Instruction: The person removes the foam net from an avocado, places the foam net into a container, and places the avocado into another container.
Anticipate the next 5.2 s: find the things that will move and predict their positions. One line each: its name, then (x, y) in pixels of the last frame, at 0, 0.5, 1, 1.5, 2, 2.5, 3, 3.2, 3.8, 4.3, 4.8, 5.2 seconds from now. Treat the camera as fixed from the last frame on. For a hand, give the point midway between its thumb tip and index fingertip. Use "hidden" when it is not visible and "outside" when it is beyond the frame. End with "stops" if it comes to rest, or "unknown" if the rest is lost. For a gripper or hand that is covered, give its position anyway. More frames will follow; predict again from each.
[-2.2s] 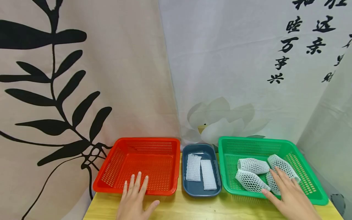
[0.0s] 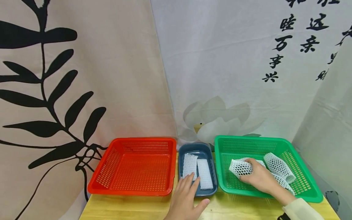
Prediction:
white foam net sleeve: (241, 168) (239, 172) (233, 186) (221, 206) (211, 215) (208, 217) (207, 217) (207, 217) (209, 217) (210, 217) stops
dark green avocado: (243, 169) (241, 173) (235, 186) (223, 207) (213, 216) (210, 218) stops
left hand: (201, 188) (204, 189) (200, 194) (191, 204) (185, 213) (184, 216) (184, 217) (185, 219) outside outside outside outside
right hand: (238, 167) (234, 171) (228, 184) (216, 204) (208, 215) (205, 217) (204, 218) (205, 218) (210, 218) (211, 217) (212, 218) (213, 219)

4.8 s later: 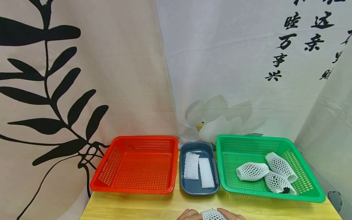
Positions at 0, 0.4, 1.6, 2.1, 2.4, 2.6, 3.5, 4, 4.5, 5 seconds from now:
white foam net sleeve: (213, 216) (214, 216) (210, 215) (209, 216) (208, 216) (210, 216) (216, 216) (218, 208) (211, 190) (202, 174)
dark green avocado: (212, 217) (212, 217) (205, 217) (203, 218) (203, 218) (200, 218) (196, 217) (187, 212) (172, 193) (161, 174)
left hand: outside outside (202, 218) unknown

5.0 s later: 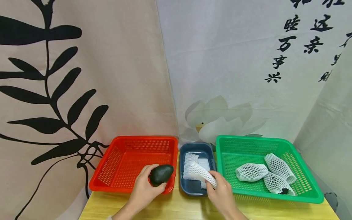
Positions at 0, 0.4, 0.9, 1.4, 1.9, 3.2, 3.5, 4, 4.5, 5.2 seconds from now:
white foam net sleeve: (201, 174) (196, 166) (191, 169) (191, 169) (191, 163) (196, 167) stops
dark green avocado: (161, 174) (158, 168) (156, 167) (157, 167) (158, 167) (159, 170) (159, 171) (161, 174) (161, 175) (161, 177)
white foam net sleeve: (252, 172) (252, 172) (252, 172) (252, 172) (252, 172) (252, 172) (252, 172) (252, 172) (243, 172) (243, 169)
left hand: (160, 174) (157, 169) (155, 167) (156, 167) (156, 167) (157, 170) (157, 171) (158, 173) (158, 176) (158, 177)
right hand: (204, 177) (198, 168) (194, 168) (193, 167) (194, 161) (213, 157) (225, 161) (235, 165) (241, 172) (243, 169)

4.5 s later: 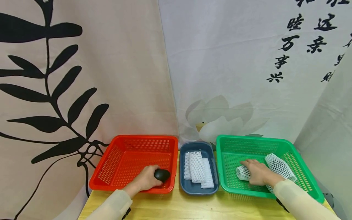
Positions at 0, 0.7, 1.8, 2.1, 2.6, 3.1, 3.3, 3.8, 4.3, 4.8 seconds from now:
white foam net sleeve: (245, 173) (245, 170) (242, 164) (242, 168) (234, 182) (227, 195) (224, 199) (215, 212) (209, 218) (206, 218)
dark green avocado: (247, 173) (247, 170) (246, 162) (245, 166) (238, 177) (230, 190) (227, 194) (220, 206) (212, 214) (209, 216)
left hand: (158, 175) (158, 177) (156, 168) (156, 167) (159, 173) (163, 181) (165, 185) (171, 196) (179, 209) (184, 216)
right hand: (242, 172) (243, 169) (240, 162) (239, 165) (231, 176) (224, 188) (221, 191) (211, 203) (207, 212) (204, 215)

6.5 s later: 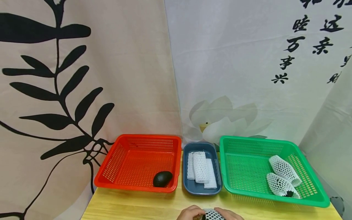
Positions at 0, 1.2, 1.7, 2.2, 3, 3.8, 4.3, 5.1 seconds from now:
white foam net sleeve: (213, 216) (212, 215) (213, 216) (214, 210) (215, 199) (212, 172) (209, 163) (197, 165)
dark green avocado: (210, 216) (205, 217) (200, 216) (195, 214) (174, 191) (160, 170) (156, 168) (153, 168)
left hand: (202, 217) (205, 216) (201, 217) (192, 213) (173, 191) (158, 172) (155, 169) (152, 169)

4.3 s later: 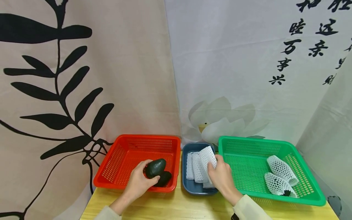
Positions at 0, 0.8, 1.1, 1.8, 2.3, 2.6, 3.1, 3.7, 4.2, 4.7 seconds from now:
white foam net sleeve: (208, 163) (196, 165) (194, 166) (190, 166) (190, 168) (190, 175) stops
dark green avocado: (155, 168) (153, 168) (152, 167) (152, 168) (151, 167) (150, 168) (149, 169) (147, 170) (145, 172) (145, 173)
left hand: (154, 169) (152, 169) (151, 169) (151, 169) (149, 168) (148, 170) (146, 171) (144, 172) stops
right hand: (209, 159) (196, 162) (194, 164) (187, 166) (187, 167) (193, 164) (210, 160) (235, 163) (257, 171) (266, 178)

